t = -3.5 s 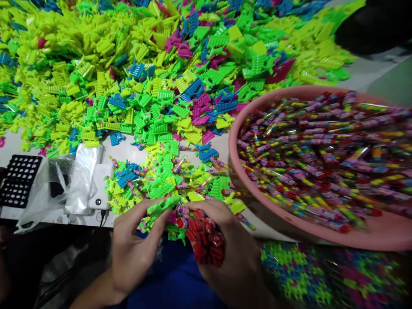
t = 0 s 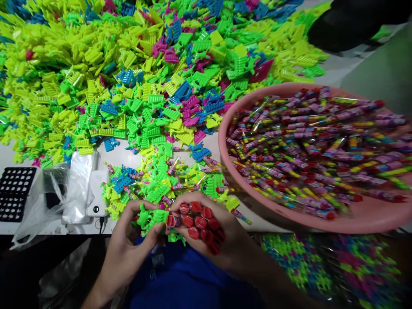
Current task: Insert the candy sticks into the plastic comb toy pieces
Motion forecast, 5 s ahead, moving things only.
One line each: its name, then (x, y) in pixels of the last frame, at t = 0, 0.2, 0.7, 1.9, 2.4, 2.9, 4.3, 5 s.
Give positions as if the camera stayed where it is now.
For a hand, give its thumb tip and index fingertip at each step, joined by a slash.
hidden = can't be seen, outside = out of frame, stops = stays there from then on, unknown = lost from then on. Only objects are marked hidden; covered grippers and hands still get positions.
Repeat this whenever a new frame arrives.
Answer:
bundle of red-capped candy sticks: (201, 225) (197, 218) (203, 200) (218, 212) (207, 208) hidden (213, 218) (224, 209)
yellow plastic comb toy: hidden hidden hidden (163, 198) (171, 207) (170, 206) (152, 201) hidden
left hand: (162, 220)/(154, 212) (150, 218)/(150, 207) (142, 163)/(147, 156) (167, 203)/(158, 199) (173, 215)/(160, 197) (170, 213)/(160, 196) (156, 203)/(152, 206) (144, 148)/(145, 137)
right hand: (182, 233)/(168, 213) (179, 219)/(171, 205) (180, 204)/(183, 202) (185, 215)/(188, 209) (185, 223)/(180, 210) unknown

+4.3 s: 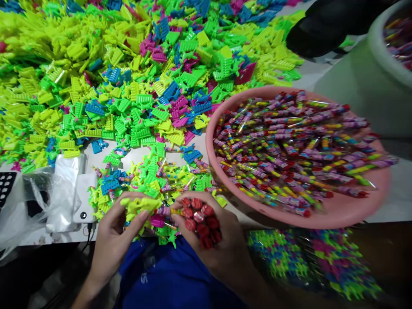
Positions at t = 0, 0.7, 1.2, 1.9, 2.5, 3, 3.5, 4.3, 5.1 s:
bundle of red-capped candy sticks: (200, 221) (211, 212) (204, 213) (200, 209) (198, 205) (206, 226) (216, 253) (199, 245) (204, 250)
green plastic comb toy: hidden hidden hidden hidden (156, 208) (163, 250) (149, 229) (157, 222) (162, 218)
green plastic comb toy: hidden hidden hidden hidden (137, 223) (151, 226) (125, 212) (124, 216) (127, 221)
green plastic comb toy: hidden hidden hidden (47, 130) (119, 214) (148, 204) (117, 192) (106, 197) (110, 199)
left hand: (144, 209)/(140, 212) (133, 150)/(135, 139) (112, 139)/(113, 130) (62, 137)/(53, 147) (128, 230)/(131, 219) (137, 214)/(155, 211) (140, 217)/(125, 187) (141, 208)/(121, 190) (151, 214)/(127, 194)
right hand: (176, 217)/(175, 202) (184, 207)/(188, 201) (179, 210)/(183, 199) (178, 207)/(180, 195) (168, 208)/(173, 191) unknown

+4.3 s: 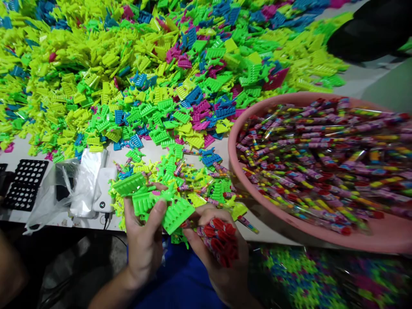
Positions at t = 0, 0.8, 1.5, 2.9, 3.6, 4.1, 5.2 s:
bundle of red-capped candy sticks: (219, 240) (224, 246) (214, 211) (210, 212) (221, 218) (212, 244) (194, 250)
green plastic comb toy: (177, 214) (181, 211) (170, 188) hidden hidden hidden hidden
green plastic comb toy: (145, 203) (148, 209) (125, 202) (157, 203) (167, 205) (165, 204) (159, 215)
green plastic comb toy: (131, 185) (134, 187) (108, 186) (140, 212) (149, 211) (145, 220) (142, 237)
left hand: (165, 197)/(142, 181) (173, 204)/(148, 186) (125, 188)/(115, 183) (151, 202)/(149, 192) (166, 205)/(161, 195) (163, 206)/(158, 200) (155, 222)/(153, 216)
right hand: (185, 223)/(197, 230) (186, 226)/(201, 234) (187, 200)/(194, 197) (181, 209)/(182, 193) (189, 208)/(193, 216) (193, 226)/(186, 217) (192, 232)/(176, 224)

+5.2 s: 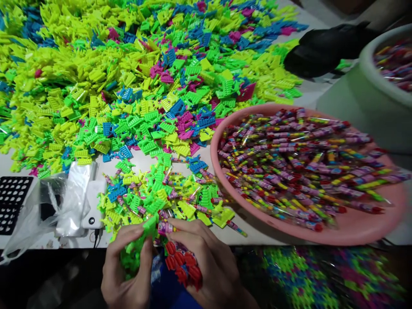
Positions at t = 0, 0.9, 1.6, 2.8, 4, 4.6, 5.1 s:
bundle of red-capped candy sticks: (183, 264) (191, 288) (201, 250) (188, 228) (173, 253) (176, 262) (183, 295)
green plastic comb toy: (131, 255) (141, 256) (144, 244) (134, 226) (140, 230) (140, 239) (146, 256)
left hand: (145, 237)/(142, 231) (135, 262)/(129, 265) (124, 237)/(127, 234) (139, 223)/(133, 211) (141, 236)/(148, 223) (142, 242)/(148, 231) (137, 273)/(145, 264)
right hand: (181, 244)/(164, 238) (186, 255)/(165, 258) (170, 239)/(172, 242) (162, 225)/(160, 213) (184, 248)/(157, 231) (181, 249)/(155, 234) (177, 263)/(157, 258)

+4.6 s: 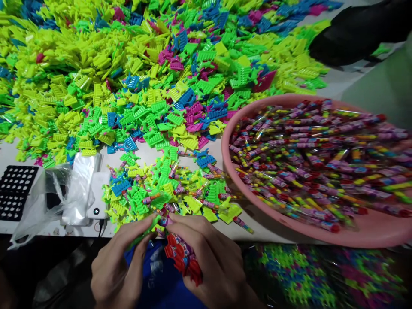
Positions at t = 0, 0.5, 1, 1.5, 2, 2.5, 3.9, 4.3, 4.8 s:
bundle of red-capped candy sticks: (183, 257) (191, 290) (204, 250) (200, 253) (199, 254) (197, 263) (205, 216) (233, 231) (216, 252)
green plastic comb toy: (145, 232) (152, 249) (148, 238) (144, 229) (142, 240) (141, 241) hidden hidden hidden
blue plastic comb toy: (128, 145) (128, 145) (128, 145) (128, 145) (128, 145) (128, 145) (124, 132) (152, 214) (156, 222)
left hand: (148, 235)/(154, 225) (144, 266)/(152, 258) unknown
right hand: (188, 244)/(162, 228) (184, 258)/(164, 252) (172, 241)/(173, 244) (170, 246)/(169, 249) (174, 248)/(168, 246) (175, 251)/(167, 250) (183, 212)/(176, 207) (192, 217)/(188, 218) (199, 235)/(182, 223)

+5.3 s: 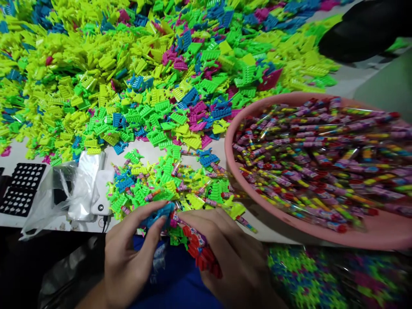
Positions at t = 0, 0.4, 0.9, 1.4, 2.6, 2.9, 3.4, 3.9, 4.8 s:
bundle of red-capped candy sticks: (202, 251) (194, 245) (197, 245) (211, 226) (210, 211) (218, 218) (225, 227) (223, 232) (213, 251)
blue plastic comb toy: (159, 215) (155, 214) (152, 220) (121, 196) (101, 160) stops
blue plastic comb toy: hidden hidden hidden hidden (144, 179) (161, 201) (165, 206) (157, 207) (154, 210)
left hand: (162, 217)/(165, 204) (160, 208)/(163, 200) (159, 213)/(160, 205) (124, 190)/(124, 185) (139, 173)/(131, 158) (163, 198)/(155, 184) (172, 204)/(161, 188) (164, 205)/(152, 194) (163, 210)/(147, 196)
right hand: (206, 232)/(178, 215) (202, 228)/(174, 215) (199, 231)/(171, 219) (188, 211)/(181, 210) (180, 205)/(182, 202) (181, 208)/(184, 208) (186, 210)/(191, 215) (185, 214)/(187, 215) (190, 231)/(178, 230)

